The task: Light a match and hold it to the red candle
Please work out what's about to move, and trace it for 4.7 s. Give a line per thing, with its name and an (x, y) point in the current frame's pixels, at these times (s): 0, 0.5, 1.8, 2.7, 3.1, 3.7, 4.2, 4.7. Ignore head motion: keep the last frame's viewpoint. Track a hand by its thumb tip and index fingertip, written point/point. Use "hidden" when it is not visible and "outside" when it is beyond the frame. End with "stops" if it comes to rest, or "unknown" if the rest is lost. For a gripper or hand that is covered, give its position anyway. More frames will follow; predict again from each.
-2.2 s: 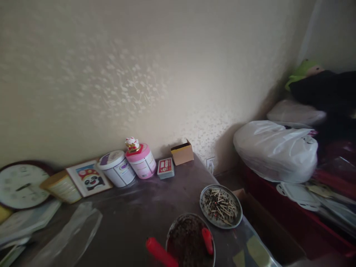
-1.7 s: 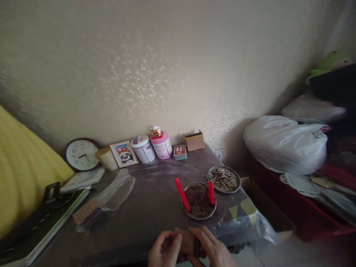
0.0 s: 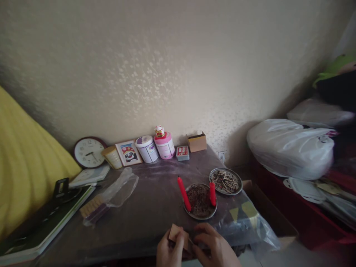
small brown matchbox: (179, 236) (182, 237) (184, 230) (193, 227) (192, 228) (187, 228) (186, 227) (192, 231)
wooden matchstick: hidden hidden (199, 220) (200, 223) (198, 228) (200, 219) (197, 224) (200, 223)
left hand: (182, 229)/(182, 229) (185, 231)/(186, 229) (187, 229)/(188, 226) (191, 235)/(189, 223) (192, 235)/(190, 224) (187, 232)/(187, 222) (184, 233)/(187, 222) (191, 236)/(194, 226)
right hand: (199, 247)/(191, 249) (203, 245)/(195, 248) (201, 224)/(200, 232) (203, 225)/(201, 230) (202, 229)/(201, 236) (205, 224)/(204, 228) (203, 226)/(202, 231) (204, 224)/(204, 223)

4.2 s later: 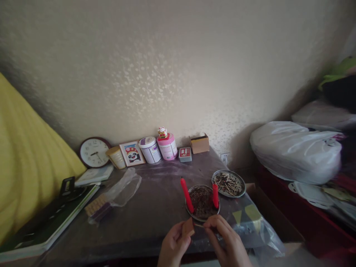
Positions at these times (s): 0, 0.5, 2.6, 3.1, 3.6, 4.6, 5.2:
small brown matchbox: (189, 228) (195, 233) (180, 230) (190, 236) (149, 218) (140, 217) (141, 217)
wooden matchstick: (200, 225) (203, 225) (207, 220) (207, 216) (208, 213) (216, 211) (218, 211)
left hand: (187, 234)/(189, 223) (194, 237)/(196, 228) (178, 237)/(184, 225) (189, 243)/(193, 228) (142, 223)/(150, 213) (137, 217)/(143, 211) unknown
right hand: (206, 228)/(205, 233) (207, 226)/(207, 225) (212, 222)/(211, 221) unknown

